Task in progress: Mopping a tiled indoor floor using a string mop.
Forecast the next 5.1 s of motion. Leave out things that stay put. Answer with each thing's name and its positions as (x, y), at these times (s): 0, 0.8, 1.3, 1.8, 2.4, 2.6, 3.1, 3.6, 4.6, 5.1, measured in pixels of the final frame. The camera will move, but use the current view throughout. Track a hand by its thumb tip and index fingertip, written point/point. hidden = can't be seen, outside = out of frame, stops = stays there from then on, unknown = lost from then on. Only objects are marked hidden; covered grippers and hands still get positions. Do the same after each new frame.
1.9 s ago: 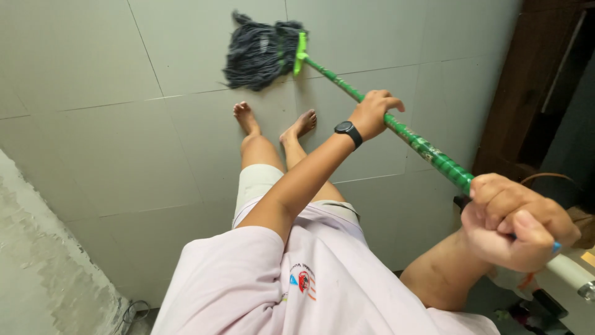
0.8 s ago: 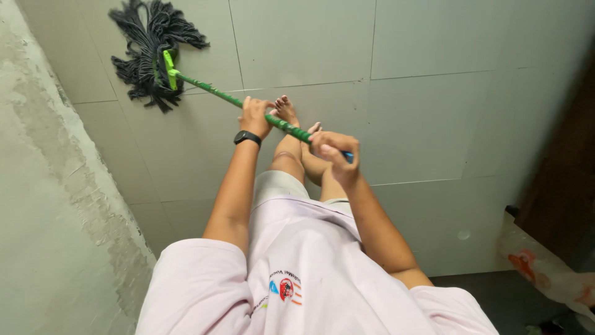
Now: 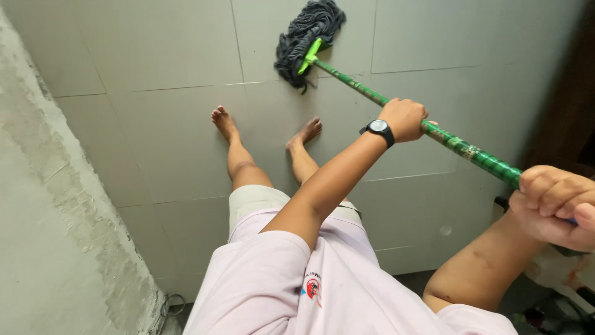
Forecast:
green-handled string mop: (364, 90) (86, 62) outside outside outside outside outside outside (30, 68) (187, 121)
left hand: (434, 125)/(415, 127) (178, 77)/(176, 71) (309, 44)/(299, 45) outside outside outside outside (154, 23)/(151, 33) (141, 96)/(135, 103) (261, 140)/(255, 144)
right hand: (582, 208)/(562, 211) (184, 105)/(191, 113) (203, 114)/(218, 128) outside outside outside outside (100, 20)/(116, 47) (63, 141)/(97, 147) (266, 237)/(270, 245)

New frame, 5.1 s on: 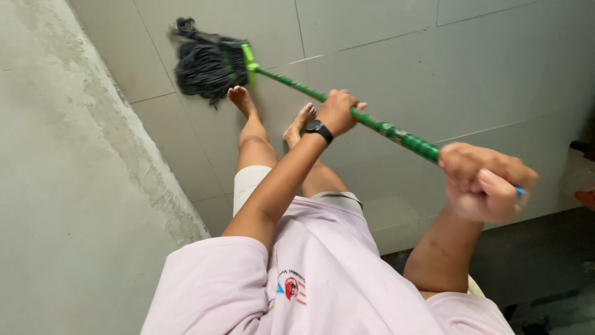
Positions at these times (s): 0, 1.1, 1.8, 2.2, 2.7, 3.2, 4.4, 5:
green-handled string mop: (309, 91) (213, 162) (338, 163) (230, 186) (327, 215) (356, 237) (341, 269) (260, 267)
left hand: (361, 105)/(352, 111) (257, 151)/(252, 154) (380, 171)/(369, 172) (275, 177)/(263, 175) (364, 201)/(361, 199) (399, 231)/(386, 229) (369, 267)/(360, 263) (283, 243)/(277, 247)
right hand: (478, 178)/(476, 187) (310, 213)/(316, 216) (414, 313)/(420, 312) (313, 253)/(321, 250) (423, 317)/(427, 320) outside outside outside

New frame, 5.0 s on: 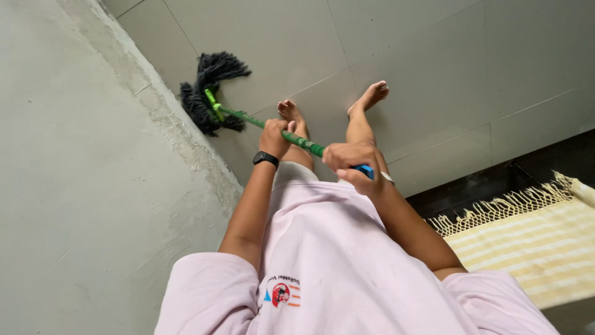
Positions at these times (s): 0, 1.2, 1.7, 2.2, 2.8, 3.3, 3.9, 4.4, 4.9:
green-handled string mop: (255, 121) (514, 5) outside outside outside outside outside outside outside
left hand: (295, 122)/(288, 130) (530, 36)/(504, 45) (535, 2)/outside outside outside outside outside outside outside
right hand: (344, 173)/(352, 173) outside outside outside outside unknown

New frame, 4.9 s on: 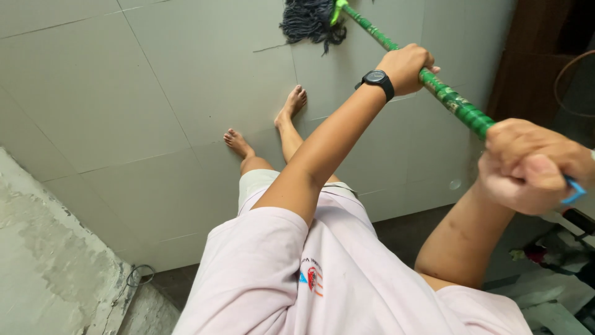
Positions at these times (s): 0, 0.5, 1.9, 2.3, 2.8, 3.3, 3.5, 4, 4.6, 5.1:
green-handled string mop: (385, 42) (245, 45) (199, 62) (352, 41) (366, 42) (205, 98) (192, 106) (417, 53) (551, 28) (393, 67)
left hand: (437, 71)/(421, 75) (303, 56)/(295, 65) (259, 69)/(254, 76) (407, 61)/(398, 65) (427, 61)/(411, 67) (269, 100)/(247, 97) (248, 107)/(232, 98) (443, 71)/(455, 64) (582, 58)/(560, 59) (395, 70)/(385, 80)
right hand: (523, 156)/(522, 171) (394, 108)/(393, 120) (335, 102)/(334, 116) (576, 135)/(544, 152) (562, 144)/(536, 152) (314, 156)/(315, 166) (285, 158)/(284, 164) outside/(583, 157) outside (539, 100)/(532, 113)

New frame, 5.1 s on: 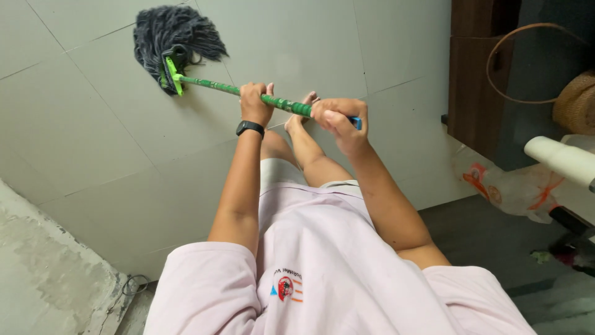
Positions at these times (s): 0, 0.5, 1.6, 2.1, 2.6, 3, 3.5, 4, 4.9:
green-handled string mop: (227, 88) (367, 15) (386, 1) (463, 55) (508, 101) (499, 92) (520, 149) (510, 128) (492, 127)
left hand: (276, 84)/(270, 94) (413, 46)/(398, 50) (378, 8)/(377, 4) (442, 55)/(439, 53) (485, 152)/(481, 149) (455, 86)/(457, 86) (493, 185)/(484, 181) (473, 114)/(470, 114) (467, 165)/(471, 162)
right hand: (336, 114)/(341, 127) (495, 141)/(486, 155) (447, 66)/(436, 81) (583, 130)/(559, 145) outside (576, 181)/(565, 188) outside (571, 218)/(561, 227) outside

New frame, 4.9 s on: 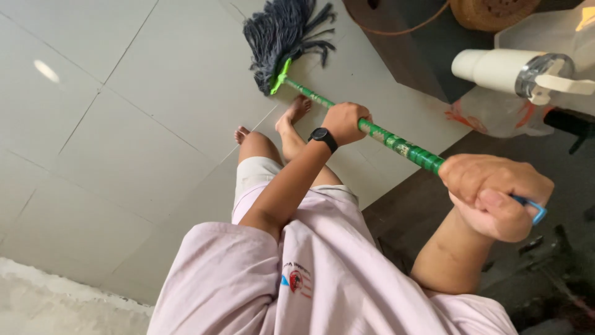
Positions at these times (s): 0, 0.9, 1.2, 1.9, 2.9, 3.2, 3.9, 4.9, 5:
green-handled string mop: (324, 101) (258, 123) (260, 133) (170, 152) (142, 109) (159, 88) (249, 84) (246, 210) (275, 198)
left hand: (363, 132)/(366, 128) (325, 111)/(319, 120) (329, 119)/(323, 126) (231, 123)/(230, 119) (215, 94)/(197, 88) (229, 65)/(218, 61) (327, 53)/(319, 69) (297, 175)/(296, 172) (328, 164)/(328, 161)
right hand: (487, 199)/(485, 205) (342, 250)/(358, 245) (359, 250)/(375, 251) (244, 179)/(259, 182) (227, 110)/(235, 119) (251, 73)/(257, 88) (413, 80)/(409, 98) (325, 263)/(333, 263) (369, 267)/(376, 269)

